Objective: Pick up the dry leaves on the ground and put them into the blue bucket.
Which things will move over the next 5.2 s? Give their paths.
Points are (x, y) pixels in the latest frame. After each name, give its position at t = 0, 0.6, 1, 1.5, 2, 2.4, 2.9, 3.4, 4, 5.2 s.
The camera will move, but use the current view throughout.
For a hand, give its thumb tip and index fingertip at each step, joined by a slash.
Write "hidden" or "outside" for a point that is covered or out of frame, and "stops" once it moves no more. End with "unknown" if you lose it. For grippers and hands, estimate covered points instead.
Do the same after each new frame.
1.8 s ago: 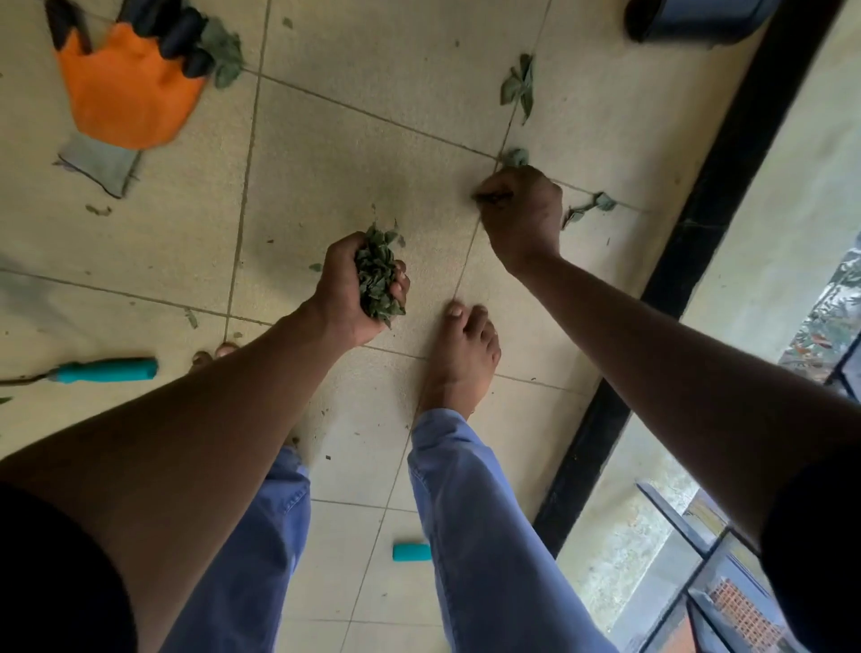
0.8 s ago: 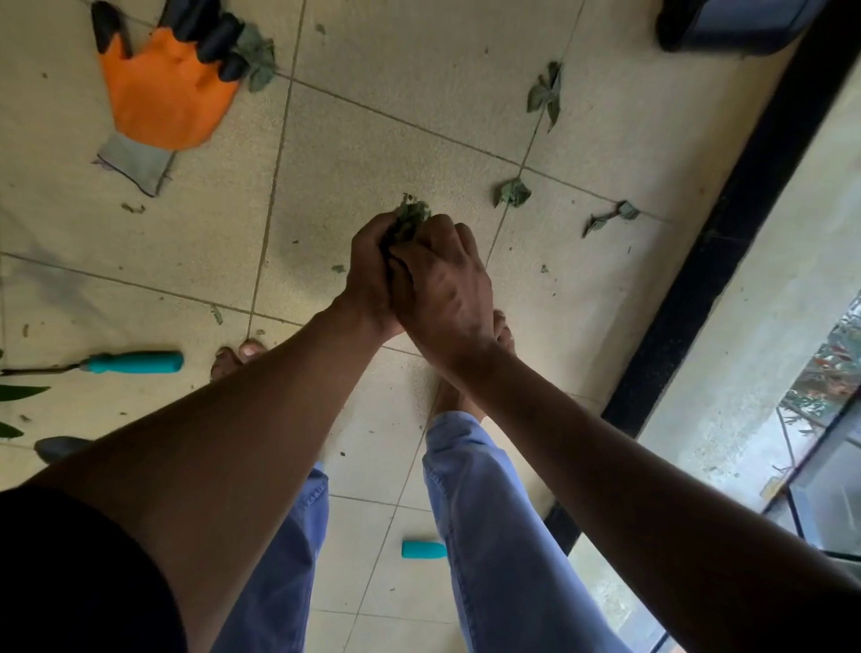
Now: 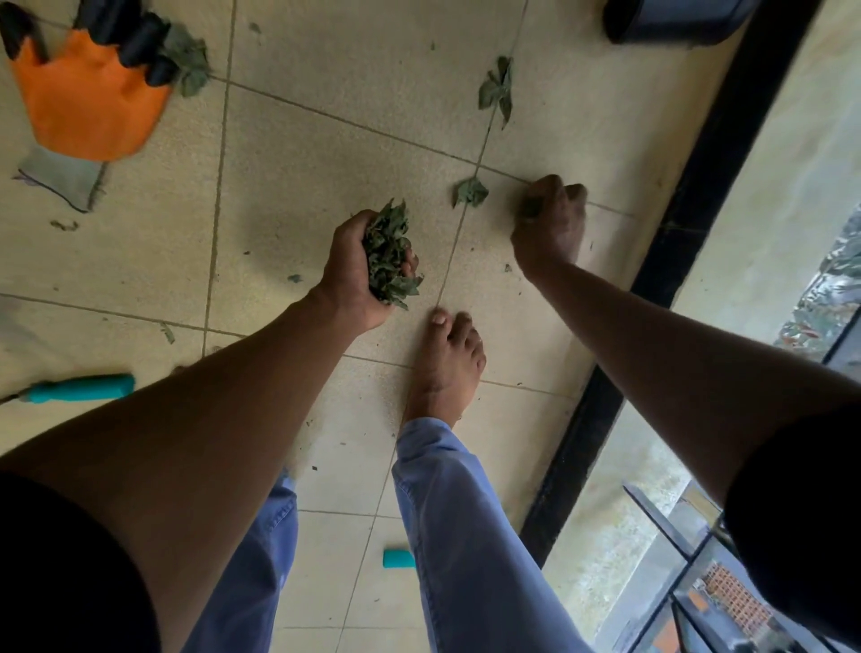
bunch of dry green leaves: (389, 256) (370, 273) (317, 267) (195, 230) outside outside outside outside outside outside
left hand: (386, 222)/(396, 234) (355, 242)/(365, 253) (275, 229)/(302, 229) (38, 273)/outside unknown
right hand: (541, 230)/(533, 199) (452, 206)/(433, 194) (288, 248)/(267, 236) (11, 356)/outside unknown

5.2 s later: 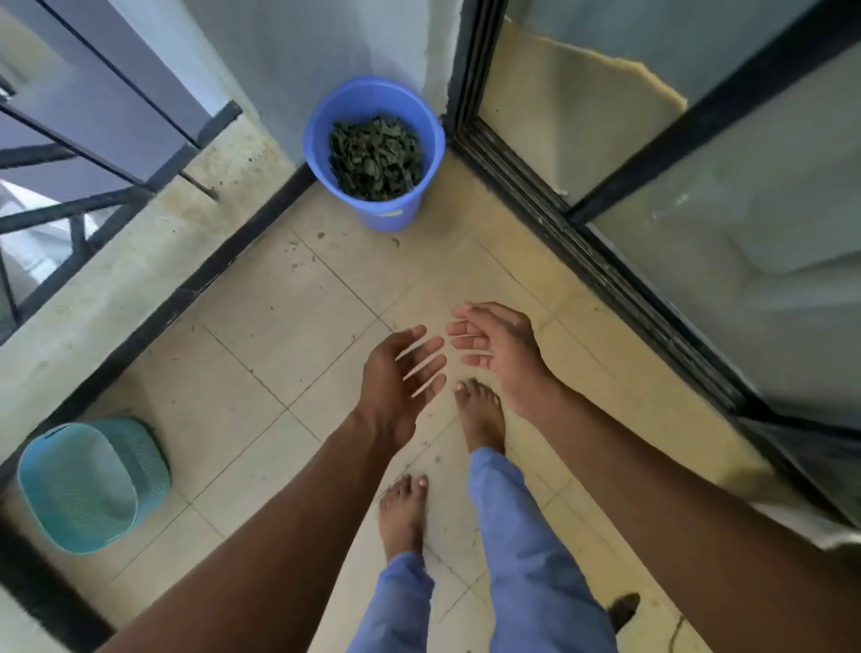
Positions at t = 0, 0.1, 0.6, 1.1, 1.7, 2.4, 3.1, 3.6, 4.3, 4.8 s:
left hand: (416, 337)/(433, 332) (430, 381)/(445, 376) (571, 617)/(594, 630) outside outside outside outside outside outside outside
right hand: (464, 311)/(452, 319) (479, 362)/(470, 363) (633, 640)/(627, 628) outside outside outside outside outside outside outside

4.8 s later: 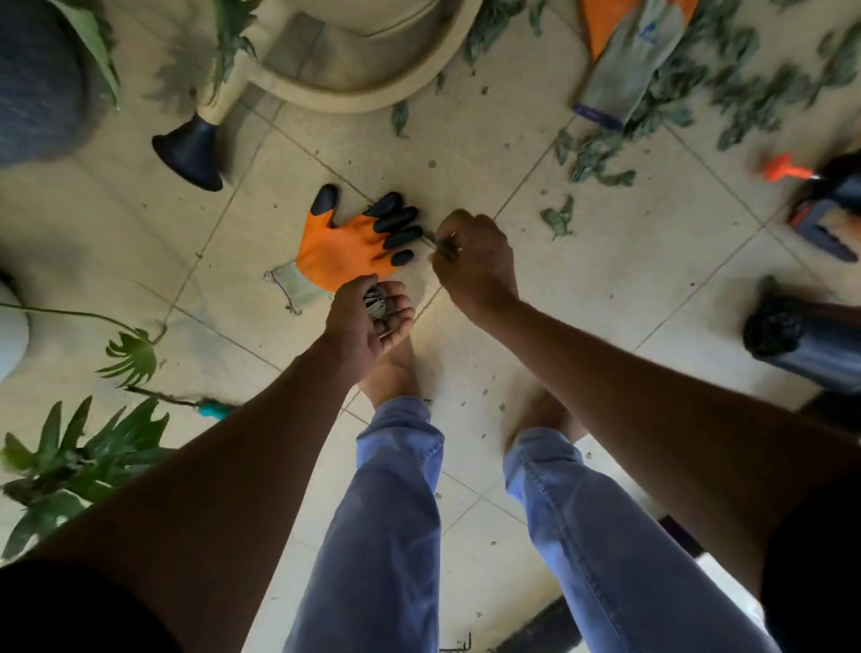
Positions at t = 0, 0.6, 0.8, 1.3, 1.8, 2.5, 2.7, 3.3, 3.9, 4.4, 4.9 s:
bunch of dry green leaves: (375, 302) (400, 292) (413, 294) (444, 282) (405, 243) (393, 264) (398, 256) (404, 252) (428, 204) (432, 194) (437, 195)
left hand: (376, 281)/(396, 293) (409, 260)/(413, 266) (413, 258)/(419, 267) (443, 249)/(456, 258) (398, 202)/(413, 202) (383, 225)/(399, 235) (387, 216)/(404, 224) (392, 216)/(414, 220) (440, 164)/(450, 183) (433, 142)/(441, 161) (438, 145)/(452, 164)
right hand: (444, 253)/(444, 239) (426, 304)/(417, 294) (526, 249)/(519, 228) (525, 228)/(515, 222) (443, 163)/(433, 127) (452, 164)/(446, 146) (409, 126)/(431, 99) (447, 144)/(453, 150) (442, 209)/(455, 200) (480, 70)/outside (498, 60)/(469, 38)

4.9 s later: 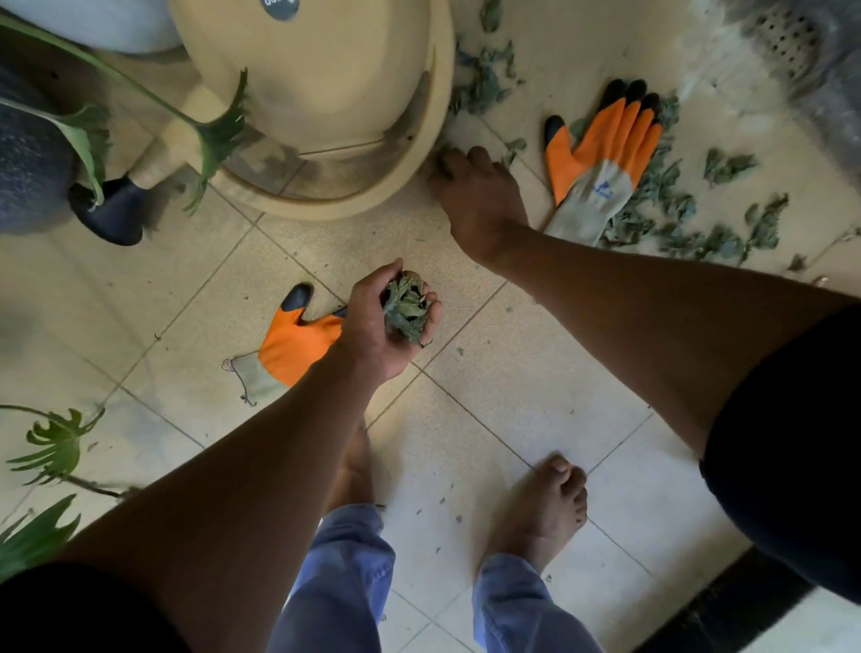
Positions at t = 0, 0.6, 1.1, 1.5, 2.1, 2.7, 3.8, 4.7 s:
bunch of dry green leaves: (406, 306) (441, 318) (456, 324) (440, 327) (440, 346) (439, 340) (412, 348) (404, 384)
left hand: (409, 265)/(419, 286) (435, 280)/(458, 289) (452, 293)/(479, 306) (440, 293)/(459, 312) (442, 318)/(464, 340) (448, 309)/(468, 317) (392, 334)/(407, 342) (419, 342)/(430, 364)
right hand: (471, 196)/(446, 175) (465, 326)/(456, 312) (539, 321)/(532, 288) (550, 301)/(536, 280) (455, 367)/(443, 363) (486, 325)/(472, 307) (469, 384)/(480, 339) (433, 406)/(415, 393)

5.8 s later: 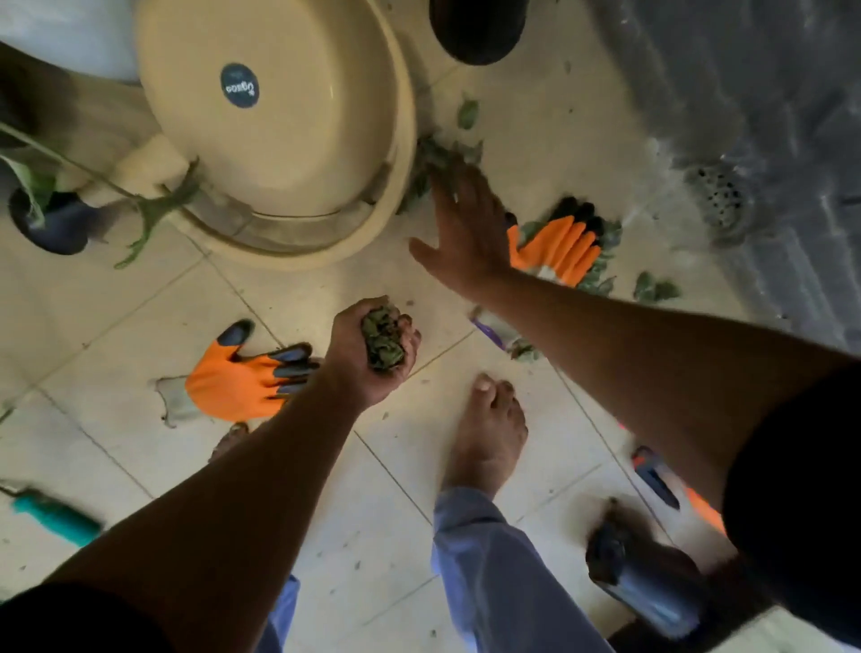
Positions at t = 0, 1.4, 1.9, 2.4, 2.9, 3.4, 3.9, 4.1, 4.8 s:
bunch of dry green leaves: (382, 338) (398, 311) (367, 335) (321, 368) (305, 409) (299, 400) (309, 400) (328, 387) (357, 377)
left hand: (395, 303)/(396, 317) (415, 278)/(418, 291) (386, 302)/(382, 316) (340, 330)/(333, 346) (331, 361)/(334, 381) (317, 356)/(319, 382) (338, 356)/(333, 380) (343, 346)/(341, 359) (368, 343)/(374, 348)
right hand: (412, 244)/(438, 171) (441, 303)/(449, 243) (469, 294)/(452, 243) (445, 322)/(433, 314) (322, 400)/(315, 385) (329, 418)/(320, 381) (321, 414)/(310, 407) (379, 320)/(360, 305) (376, 333)/(372, 322)

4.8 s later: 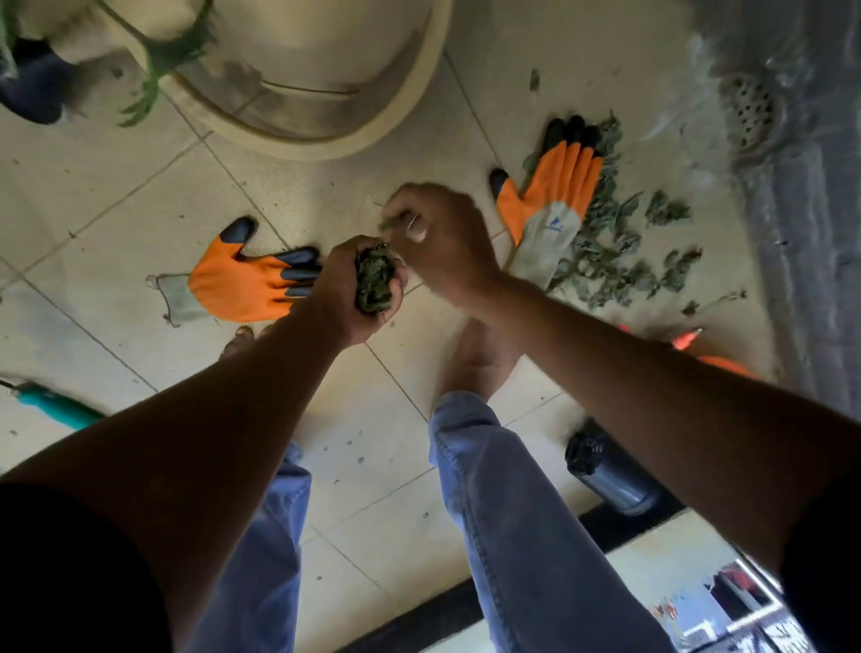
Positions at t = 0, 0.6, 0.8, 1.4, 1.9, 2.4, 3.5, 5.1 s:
bunch of dry green leaves: (373, 279) (413, 279) (412, 276) (375, 294) (400, 256) (435, 265) (452, 258) (495, 251)
orange and black gardening glove: (552, 199) (548, 185) (546, 191) (437, 230) (440, 220) stops
left hand: (384, 245)/(391, 249) (429, 249)/(431, 258) (432, 248)/(430, 255) (404, 263)/(401, 271) (421, 225)/(423, 234) (455, 232)/(467, 234) (474, 214)/(469, 198) (494, 209)/(452, 206)
right hand: (396, 232)/(393, 219) (520, 221)/(549, 184) (510, 179)/(571, 149) (434, 275)/(447, 273) (555, 194)/(550, 158) (532, 202)/(520, 195) (465, 256)/(470, 234) (540, 297)/(529, 280)

